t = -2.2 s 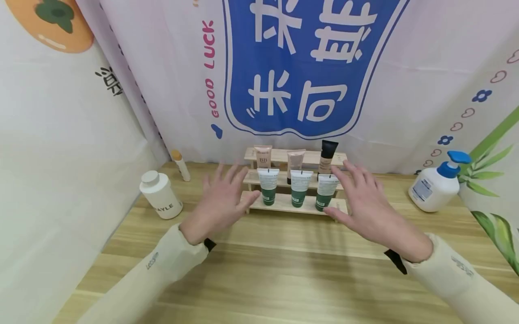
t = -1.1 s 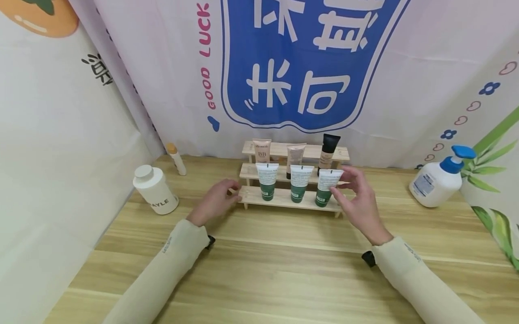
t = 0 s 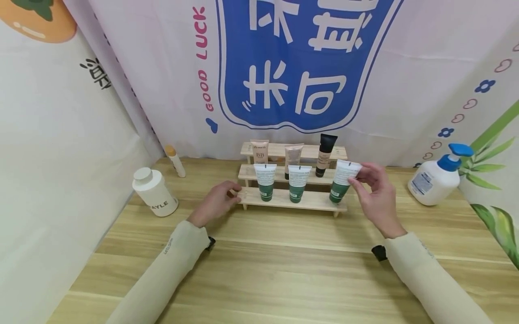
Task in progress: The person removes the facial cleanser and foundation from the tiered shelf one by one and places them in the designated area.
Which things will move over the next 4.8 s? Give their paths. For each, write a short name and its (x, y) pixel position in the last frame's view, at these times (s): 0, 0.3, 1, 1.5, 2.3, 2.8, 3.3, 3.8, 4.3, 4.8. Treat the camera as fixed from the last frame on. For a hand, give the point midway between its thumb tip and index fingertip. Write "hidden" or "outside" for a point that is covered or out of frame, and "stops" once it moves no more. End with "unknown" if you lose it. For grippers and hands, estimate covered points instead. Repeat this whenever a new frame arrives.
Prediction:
white and green cleanser tube: (343, 181) (364, 172) (361, 174) (355, 178) (351, 188) stops
right hand: (348, 172) (370, 162) (361, 159) (354, 165) (345, 175) (345, 177) (352, 168) (357, 159) (333, 171) (303, 176)

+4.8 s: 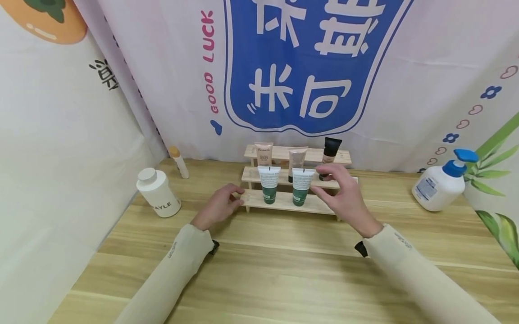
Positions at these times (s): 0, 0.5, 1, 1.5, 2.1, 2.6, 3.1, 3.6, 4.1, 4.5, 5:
white and green cleanser tube: (302, 186) (301, 186) (303, 186) (327, 182) (364, 181) (376, 184) (372, 193) (368, 195) stops
right hand: (307, 179) (300, 177) (301, 177) (329, 173) (368, 169) (375, 167) (368, 177) (365, 181) (364, 182) (365, 185) (364, 173)

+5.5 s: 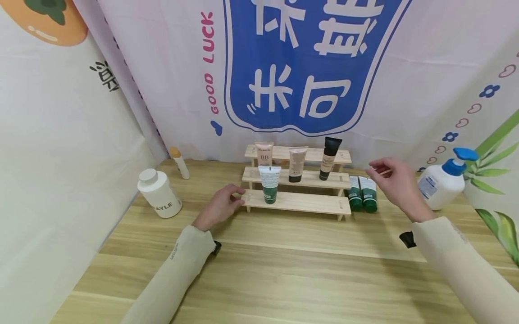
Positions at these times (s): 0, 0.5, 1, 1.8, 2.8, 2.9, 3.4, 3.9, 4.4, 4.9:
white and green cleanser tube: (270, 184) (270, 184) (270, 184) (270, 184) (276, 189) (279, 189) (306, 183) (335, 182) (378, 182) (391, 191)
right hand: (359, 168) (335, 180) (298, 184) (270, 177) (274, 179) (278, 180) (306, 172) (337, 172) (382, 170) (393, 173)

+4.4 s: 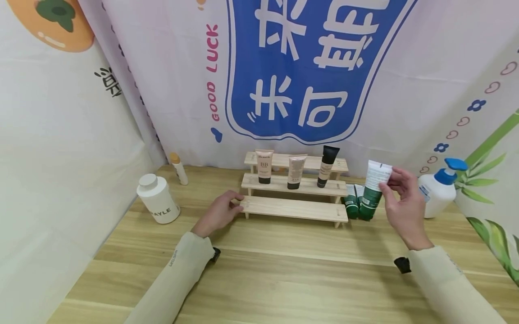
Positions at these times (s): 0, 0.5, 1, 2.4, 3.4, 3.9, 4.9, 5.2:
white and green cleanser tube: (374, 189) (387, 198) (388, 206) (386, 204) (392, 203) stops
right hand: (378, 177) (388, 181) (383, 189) (377, 189) (359, 172) (340, 163) (324, 155) (329, 155)

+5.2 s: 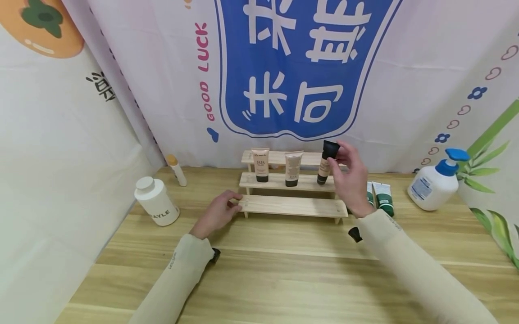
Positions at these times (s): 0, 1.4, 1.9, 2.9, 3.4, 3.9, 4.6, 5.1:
black and beige foundation tube: (326, 162) (368, 212) (371, 241) (361, 242) (362, 248) stops
right hand: (325, 151) (362, 192) (356, 218) (352, 224) (352, 215) (339, 208) (326, 186) (302, 169)

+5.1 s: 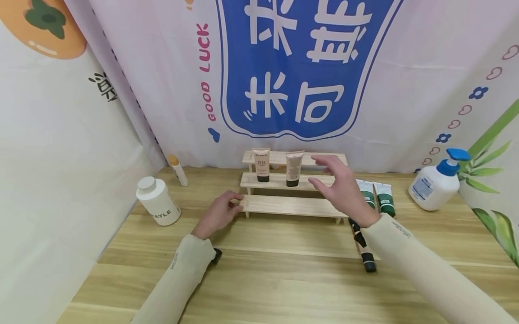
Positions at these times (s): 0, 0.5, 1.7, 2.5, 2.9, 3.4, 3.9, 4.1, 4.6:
pink foundation tube with black cap: (294, 169) (293, 169) (317, 168) (353, 174) (369, 185) (384, 212) (385, 240) stops
right hand: (303, 169) (289, 162) (315, 159) (354, 162) (369, 173) (380, 197) (373, 221) stops

